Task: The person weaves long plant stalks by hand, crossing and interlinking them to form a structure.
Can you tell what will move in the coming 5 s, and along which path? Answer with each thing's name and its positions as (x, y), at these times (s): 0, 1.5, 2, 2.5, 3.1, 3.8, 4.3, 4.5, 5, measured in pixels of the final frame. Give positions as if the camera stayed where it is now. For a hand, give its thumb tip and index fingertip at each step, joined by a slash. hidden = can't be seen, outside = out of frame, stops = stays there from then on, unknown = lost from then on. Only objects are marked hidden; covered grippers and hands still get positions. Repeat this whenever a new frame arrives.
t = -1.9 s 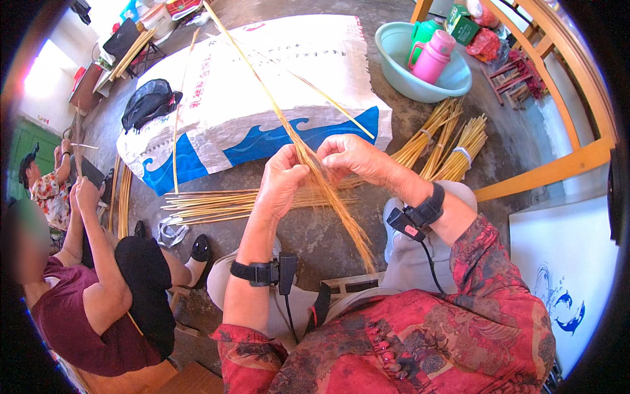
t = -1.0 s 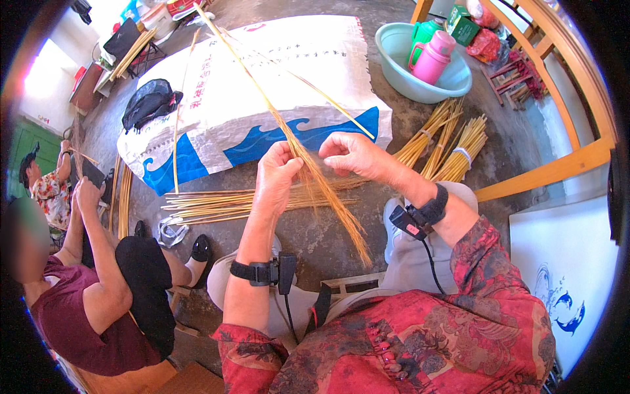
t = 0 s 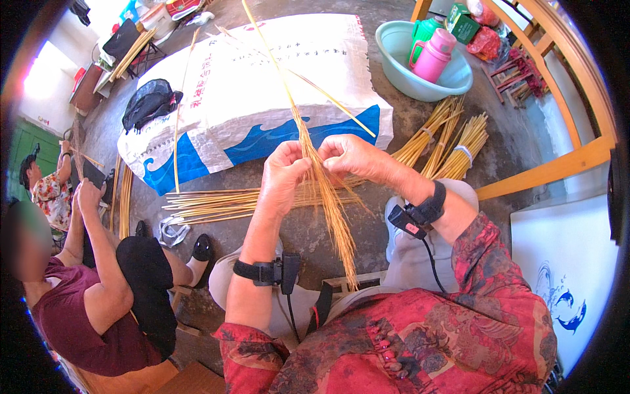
long golden plant stalk with a tasseled head: (305, 138) (303, 142) (300, 145) (299, 144) (291, 139) (292, 134) (277, 130) (283, 135) (320, 137)
left hand: (310, 159)/(307, 148) (307, 160)/(308, 144) (304, 156)/(304, 141) (299, 152)/(301, 140) (297, 157)/(299, 142) (301, 160)/(304, 146) (292, 158)/(295, 143) (292, 158)/(295, 144) (323, 163)/(334, 155)
right hand: (324, 165)/(322, 165) (321, 162)/(318, 164) (319, 155)/(319, 160) (320, 153)/(320, 162) (324, 159)/(324, 167) (326, 169)/(324, 176) (328, 174)/(329, 182) (328, 174)/(331, 180) (321, 124)/(306, 131)

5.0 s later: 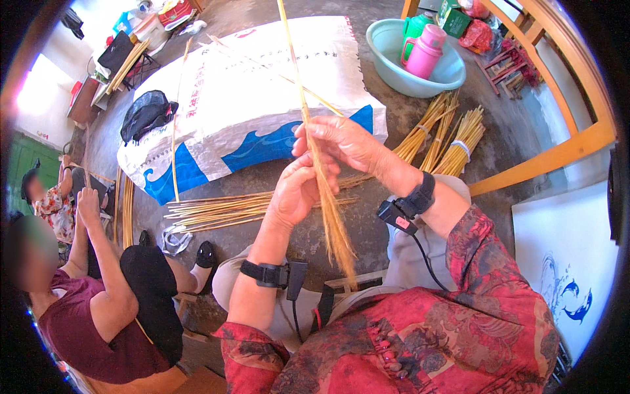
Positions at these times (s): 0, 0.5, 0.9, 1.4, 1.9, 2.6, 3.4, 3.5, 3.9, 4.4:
long golden plant stalk with a tasseled head: (311, 140) (325, 139) (312, 135) stops
left hand: (316, 166)/(326, 157) (322, 177)/(329, 172) (316, 169)/(317, 169) (317, 175)/(317, 170) (311, 170)/(312, 168) (307, 165)/(311, 166) (314, 167)/(313, 164) (315, 167)/(314, 163) (317, 170)/(315, 166) (309, 165)/(313, 163)
right hand: (311, 127)/(297, 135) (321, 111)/(315, 118) (310, 144)/(303, 141) (312, 146)/(305, 144) (318, 143)/(307, 138) (320, 143)/(307, 136) (318, 151)/(311, 149) stops

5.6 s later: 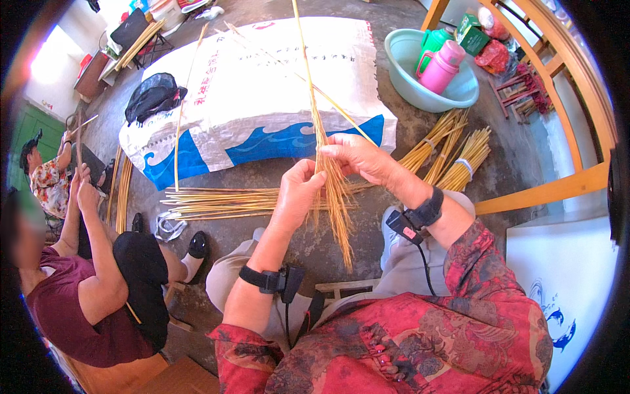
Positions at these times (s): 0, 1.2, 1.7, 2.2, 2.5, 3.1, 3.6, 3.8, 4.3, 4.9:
long golden plant stalk with a tasseled head: (321, 135) (329, 131) (335, 129) (331, 130) (329, 132) (331, 132) (329, 133) (329, 134) (337, 137) (341, 117)
left hand: (325, 171)/(325, 171) (323, 167)/(330, 167) (328, 172)/(321, 168) (326, 173)/(324, 175) (327, 175)/(327, 176) (324, 179)/(324, 175) (332, 174)/(332, 177) (330, 174)/(330, 177) (336, 175)/(337, 174) (329, 165)/(339, 167)
right hand: (325, 149)/(320, 153) (333, 143)/(317, 139) (332, 151)/(321, 147) (333, 154)/(323, 150) (332, 156)/(324, 152) (334, 156)/(325, 151) (334, 157)/(326, 153) (333, 156)/(327, 154) (340, 150)/(332, 149) (346, 145)/(328, 139)

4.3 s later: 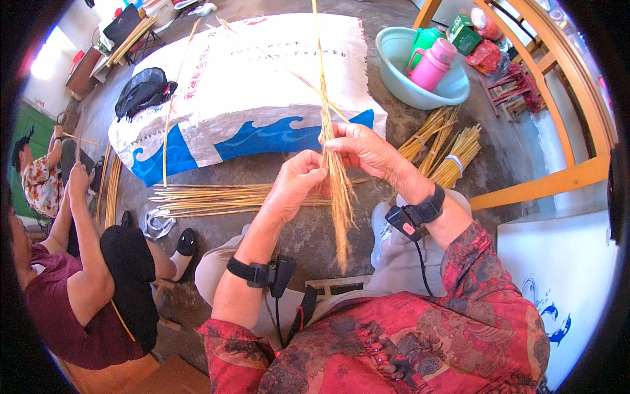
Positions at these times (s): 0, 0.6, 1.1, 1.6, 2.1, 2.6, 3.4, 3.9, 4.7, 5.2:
long golden plant stalk with a tasseled head: (327, 129) (332, 109) (308, 123) (314, 132) (308, 140) (293, 158) (286, 158) (287, 156) (301, 155) (301, 156)
left hand: (326, 168)/(327, 167) (319, 157)/(328, 160) (315, 154)/(323, 148) (306, 129)/(309, 126) (298, 136)/(304, 131) (295, 157)/(299, 152) (296, 163)/(302, 163) (296, 161)/(299, 165) (307, 159)/(309, 163) (310, 171)/(313, 165)
right hand: (330, 142)/(322, 141) (336, 136)/(318, 131) (332, 172)/(313, 172) (338, 167)/(329, 161) (332, 168)/(327, 165) (323, 180)/(318, 176) (325, 171)/(321, 167) (330, 168)/(326, 164) (322, 183)/(317, 166) (327, 176)/(319, 166)

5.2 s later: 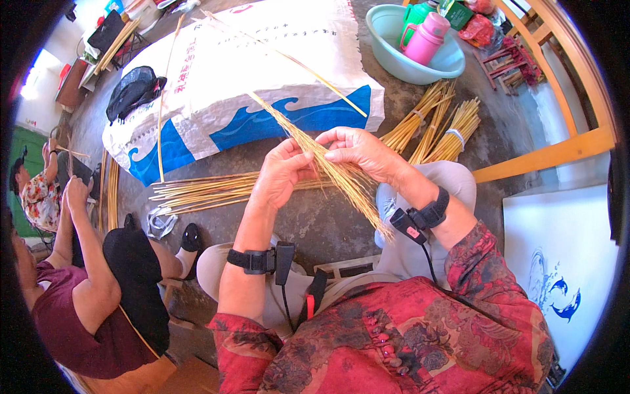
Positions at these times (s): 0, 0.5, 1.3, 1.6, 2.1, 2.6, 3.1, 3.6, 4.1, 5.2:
right hand: (327, 154)/(318, 144) (327, 150)/(319, 142) (323, 164)/(314, 148) (329, 148)/(321, 139) (326, 152)/(324, 151) (325, 155)/(324, 156) (323, 159)/(319, 153) (325, 154)/(320, 148) (323, 158)/(317, 156) (322, 159)/(325, 163)

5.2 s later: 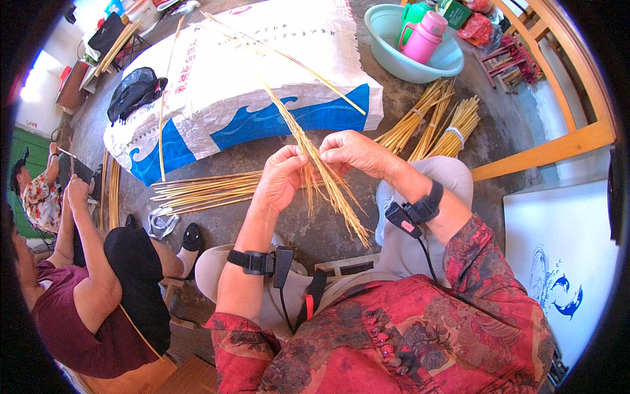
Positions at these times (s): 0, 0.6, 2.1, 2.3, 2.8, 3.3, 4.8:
right hand: (321, 156)/(323, 160) (318, 158)/(320, 161) (322, 154)/(321, 153) (325, 152)/(322, 150) (329, 152)/(325, 151) (323, 159)/(322, 155) (323, 153)/(319, 146)

